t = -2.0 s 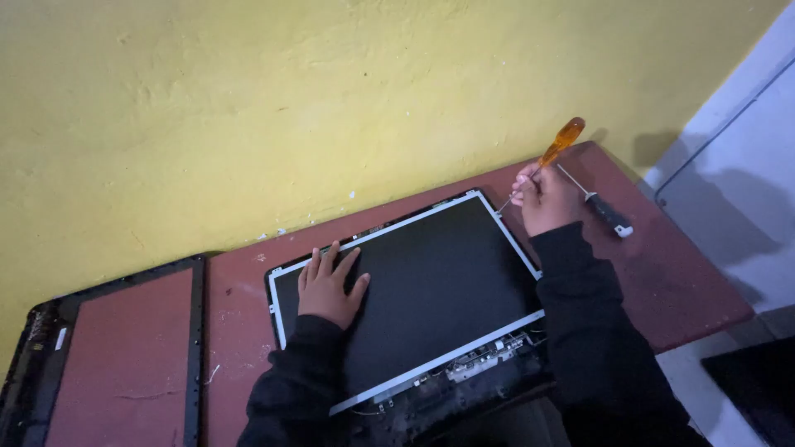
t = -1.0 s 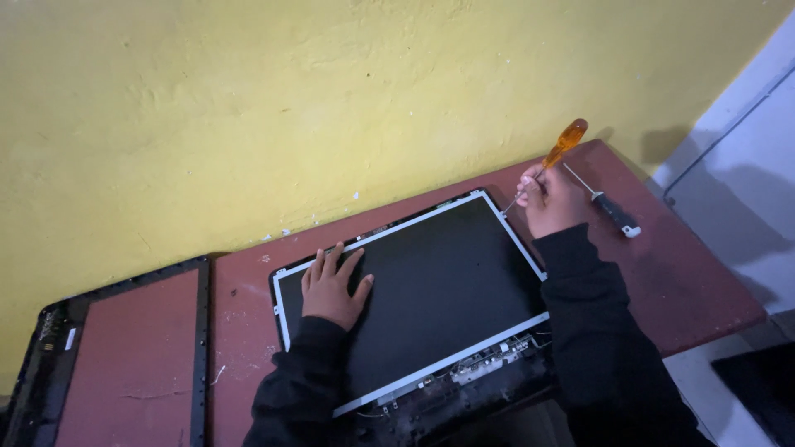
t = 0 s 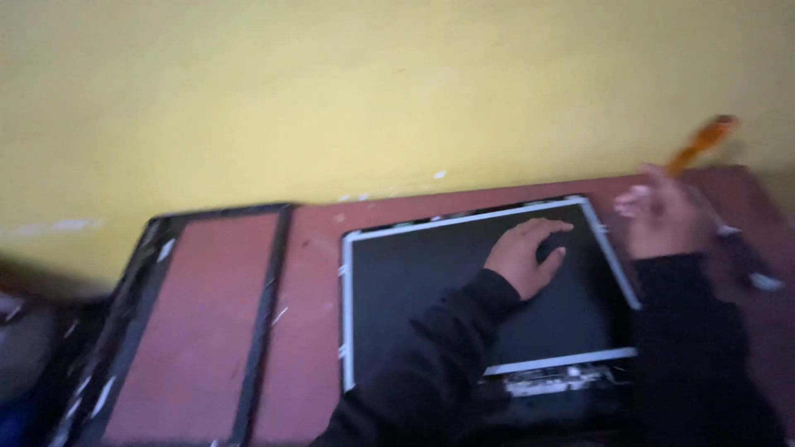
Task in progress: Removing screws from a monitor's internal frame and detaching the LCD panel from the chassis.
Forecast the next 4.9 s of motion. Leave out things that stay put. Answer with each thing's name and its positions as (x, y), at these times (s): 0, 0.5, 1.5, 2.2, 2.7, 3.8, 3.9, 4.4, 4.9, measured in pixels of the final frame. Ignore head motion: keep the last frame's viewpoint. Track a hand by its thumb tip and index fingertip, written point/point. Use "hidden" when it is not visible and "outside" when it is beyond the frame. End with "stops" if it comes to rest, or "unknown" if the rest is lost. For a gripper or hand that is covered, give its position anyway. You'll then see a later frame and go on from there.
orange-handled screwdriver: (686, 155) (662, 159) (676, 155) (680, 161) (670, 146) (675, 147) (677, 148) (676, 150) (686, 151)
left hand: (563, 249)/(570, 228) (614, 222)/(612, 218) (627, 225)/(616, 216) (631, 218)/(635, 215) (627, 217)/(631, 211) (624, 218)/(623, 209) (617, 220)/(622, 212) (621, 208)/(613, 202) (599, 230)/(604, 222)
right hand: (650, 189)/(637, 169) (624, 187)/(619, 173) (644, 176)/(646, 163) (631, 186)/(638, 166) (635, 188)/(638, 169) stops

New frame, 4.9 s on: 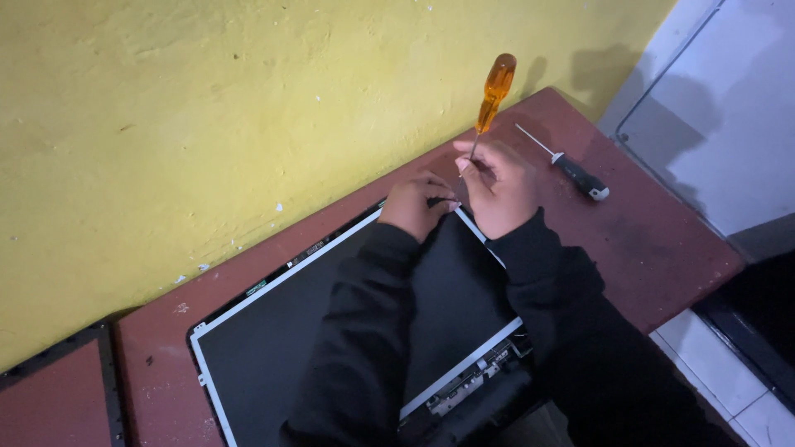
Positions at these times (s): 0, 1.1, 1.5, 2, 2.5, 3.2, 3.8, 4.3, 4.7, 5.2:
orange-handled screwdriver: (487, 114) (524, 110) (539, 111) (496, 122) (491, 119) (504, 117) (330, 194) (214, 269) (205, 279) (175, 301)
left hand: (454, 204)/(456, 194) (458, 204)/(456, 198) (414, 196)/(415, 193) (150, 357)/(157, 349) (142, 353)/(153, 351) (148, 348)/(150, 346) (103, 374)/(97, 352) (93, 363)/(130, 365) (95, 363)/(123, 352) (135, 351)/(164, 351)
right hand: (460, 159)/(456, 144) (478, 154)/(477, 137) (480, 149)/(480, 135) (464, 158)/(457, 145) (454, 164)/(453, 154) (460, 160)/(457, 148) (299, 242)/(301, 238) (199, 319)/(202, 313) (191, 330)/(196, 325) (169, 345)/(171, 346)

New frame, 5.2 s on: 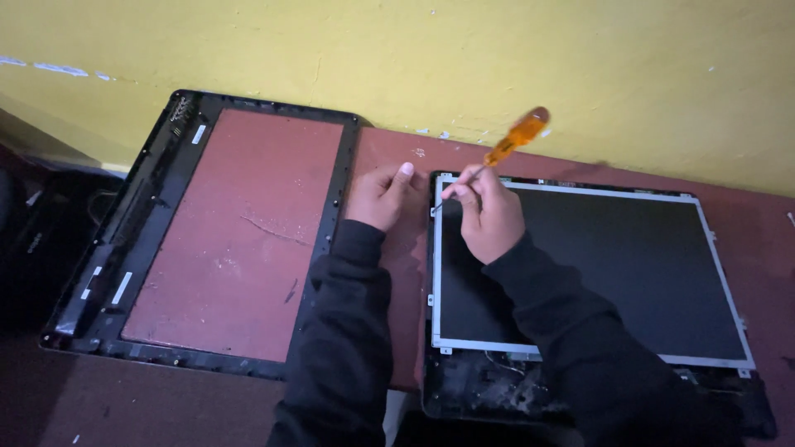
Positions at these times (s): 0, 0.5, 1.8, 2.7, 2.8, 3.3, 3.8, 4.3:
orange-handled screwdriver: (501, 151) (466, 124) (462, 124) (459, 119) (460, 119) (458, 120) (456, 118) (465, 121)
left hand: (411, 165)/(421, 182) (439, 202)/(442, 195) (442, 203)/(446, 193) (446, 212)/(431, 171) (439, 202)/(436, 176) (444, 207)/(429, 193) (440, 206)/(431, 193) (433, 194)/(425, 187)
right hand: (461, 181)/(460, 182) (439, 174)/(435, 172) (431, 167)/(424, 153) (433, 165)/(428, 165) (429, 168)/(428, 163) (432, 168)/(428, 161) stops

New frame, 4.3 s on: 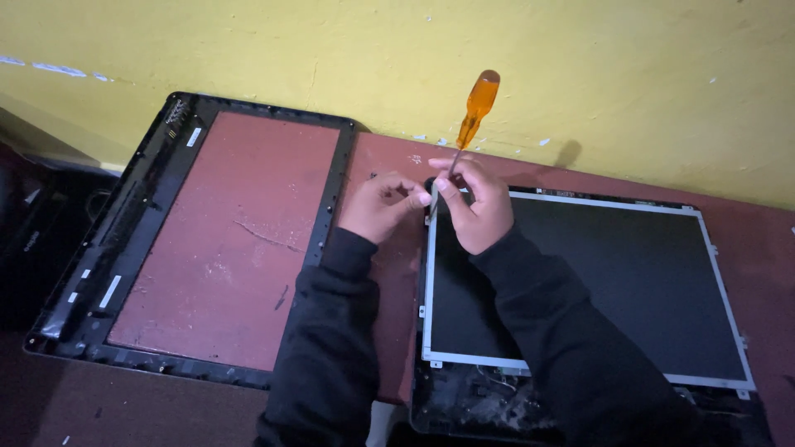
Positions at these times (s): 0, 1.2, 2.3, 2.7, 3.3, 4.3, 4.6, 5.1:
orange-handled screwdriver: (468, 129) (500, 134) (491, 135) (486, 134) (523, 156) (525, 235) (501, 246) (499, 246)
left hand: (434, 202)/(426, 195) (365, 182)/(360, 183) (357, 184)/(360, 167) (368, 176)/(365, 168) (380, 161)/(357, 159) (409, 224)/(407, 218) (415, 229)/(414, 226) (415, 231)/(418, 222)
right hand: (440, 176)/(432, 169) (452, 168)/(447, 160) (447, 176)/(439, 169) (445, 176)/(436, 170) (461, 191)/(457, 183) (478, 264)/(478, 261) (460, 273)/(456, 270) (456, 277)/(451, 277)

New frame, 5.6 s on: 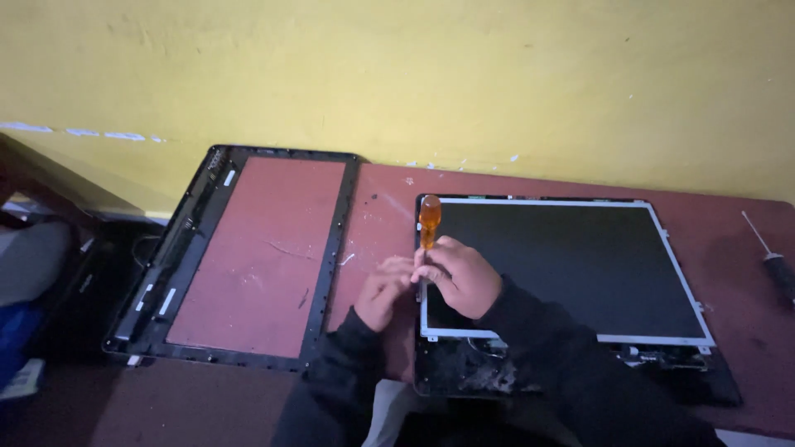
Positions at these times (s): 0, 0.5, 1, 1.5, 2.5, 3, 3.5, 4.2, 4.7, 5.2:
orange-handled screwdriver: (427, 233) (425, 230) (427, 236) (431, 233) (411, 230) (413, 241) (424, 236) (411, 222) (416, 236) (433, 241)
left hand: (411, 276)/(423, 282) (423, 291)/(429, 286) (423, 293)/(418, 283) (425, 295)/(413, 283) (426, 294)/(412, 279) (420, 289)/(418, 280) (422, 288)/(416, 276) (422, 287)/(411, 277) (430, 289)/(424, 280) (433, 292)/(421, 283)
right hand: (414, 267)/(417, 267) (415, 256)/(435, 211) (421, 249)/(406, 224) (413, 260)/(402, 245) (405, 263)/(405, 258) (406, 269)/(408, 270) (416, 251)/(437, 208) (399, 254)/(402, 250) (411, 267)/(415, 264) (419, 261)/(417, 260)

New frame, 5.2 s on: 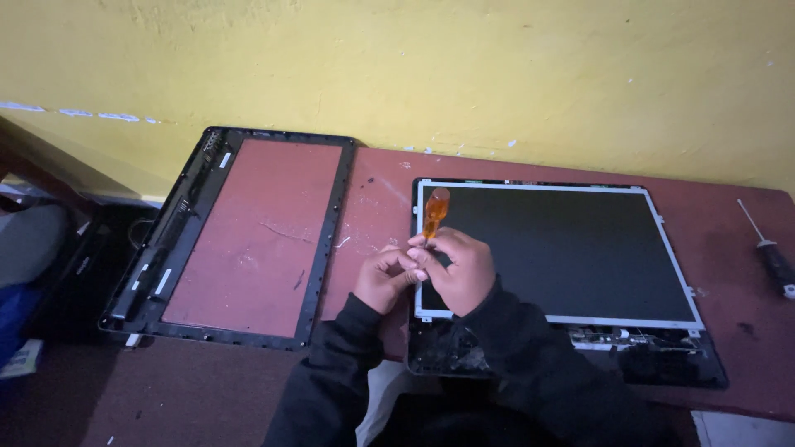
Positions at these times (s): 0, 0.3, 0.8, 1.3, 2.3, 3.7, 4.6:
orange-handled screwdriver: (431, 226) (426, 223) (423, 217) (419, 216) (419, 219) (595, 253) (632, 280)
left hand: (430, 278)/(419, 269) (428, 277)/(412, 268) (427, 274)/(418, 263) (433, 274)/(426, 263) (425, 275)/(420, 264) (372, 175)/(367, 183) (365, 187)/(368, 178)
right hand: (416, 245)/(415, 244) (409, 243)/(407, 248) (409, 245)/(411, 245) (409, 245)/(413, 246) (412, 248)/(412, 253) (540, 268)/(528, 265) (576, 295)/(571, 290)

